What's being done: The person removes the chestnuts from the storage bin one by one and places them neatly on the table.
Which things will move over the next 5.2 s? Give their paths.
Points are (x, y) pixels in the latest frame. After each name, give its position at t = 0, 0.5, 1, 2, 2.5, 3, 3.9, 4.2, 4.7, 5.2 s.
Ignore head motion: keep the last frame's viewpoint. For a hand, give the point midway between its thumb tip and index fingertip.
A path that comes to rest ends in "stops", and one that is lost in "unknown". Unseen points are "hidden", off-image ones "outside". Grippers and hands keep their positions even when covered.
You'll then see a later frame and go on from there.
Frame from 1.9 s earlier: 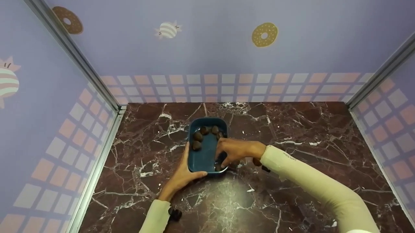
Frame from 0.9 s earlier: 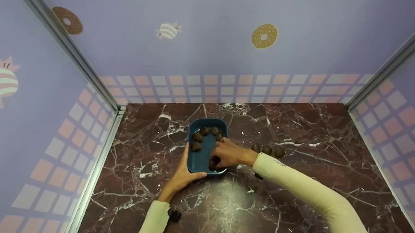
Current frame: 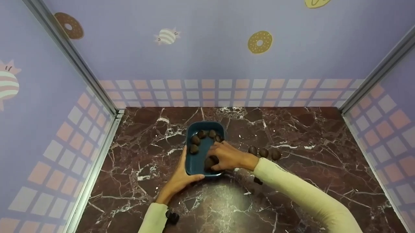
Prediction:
brown chestnut: (209, 162) (220, 156) (243, 157) (268, 163) stops
right hand: (207, 161) (216, 155) (239, 156) (265, 161) (264, 163) (264, 162) (262, 155) (250, 150) (228, 146) (212, 146)

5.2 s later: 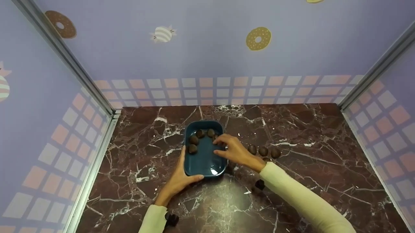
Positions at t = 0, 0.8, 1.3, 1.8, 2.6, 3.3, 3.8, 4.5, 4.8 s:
brown chestnut: (193, 149) (193, 149) (192, 149) (193, 150) (200, 147) (234, 142) (256, 145) (277, 156) (280, 162)
right hand: (211, 145) (196, 146) (193, 147) (191, 148) (196, 145) (230, 141) (252, 143) (275, 153) (277, 159)

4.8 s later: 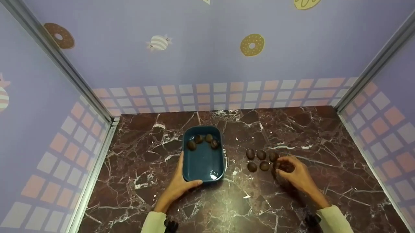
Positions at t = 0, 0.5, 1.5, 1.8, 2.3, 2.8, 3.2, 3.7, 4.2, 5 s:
right hand: (274, 162) (275, 164) (273, 161) (262, 156) (241, 148) (220, 143) (208, 144) (200, 145) (196, 144) (191, 144)

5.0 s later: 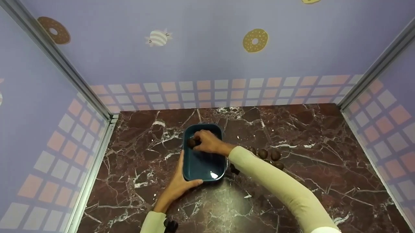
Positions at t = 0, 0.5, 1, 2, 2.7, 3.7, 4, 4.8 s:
brown chestnut: (191, 143) (192, 143) (192, 151) (200, 145) (209, 150) (241, 142) (253, 141) (255, 139)
right hand: (192, 142) (190, 142) (190, 150) (197, 143) (205, 148) (238, 141) (249, 140) (251, 137)

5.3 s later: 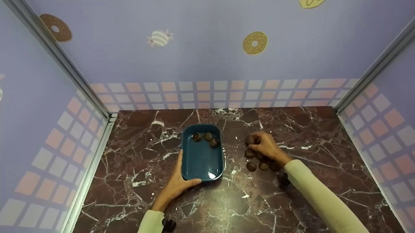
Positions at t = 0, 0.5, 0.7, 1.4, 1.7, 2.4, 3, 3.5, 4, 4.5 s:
brown chestnut: (213, 142) (213, 142) (213, 142) (213, 142) (213, 142) (213, 142) (213, 142) (213, 144) (214, 139) (224, 138)
right hand: (247, 138) (246, 138) (247, 138) (237, 136) (228, 137) (213, 140) (209, 141) (211, 144) (211, 138) (222, 136)

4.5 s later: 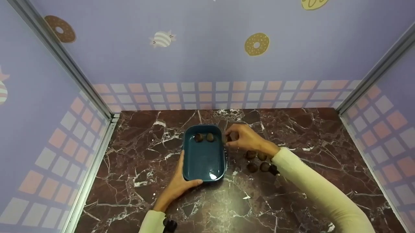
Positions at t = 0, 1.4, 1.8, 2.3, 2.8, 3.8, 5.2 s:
brown chestnut: (226, 138) (257, 141) (258, 141) (260, 141) (262, 144) stops
right hand: (223, 137) (251, 138) (253, 140) (256, 139) (259, 141) (258, 141) (255, 135)

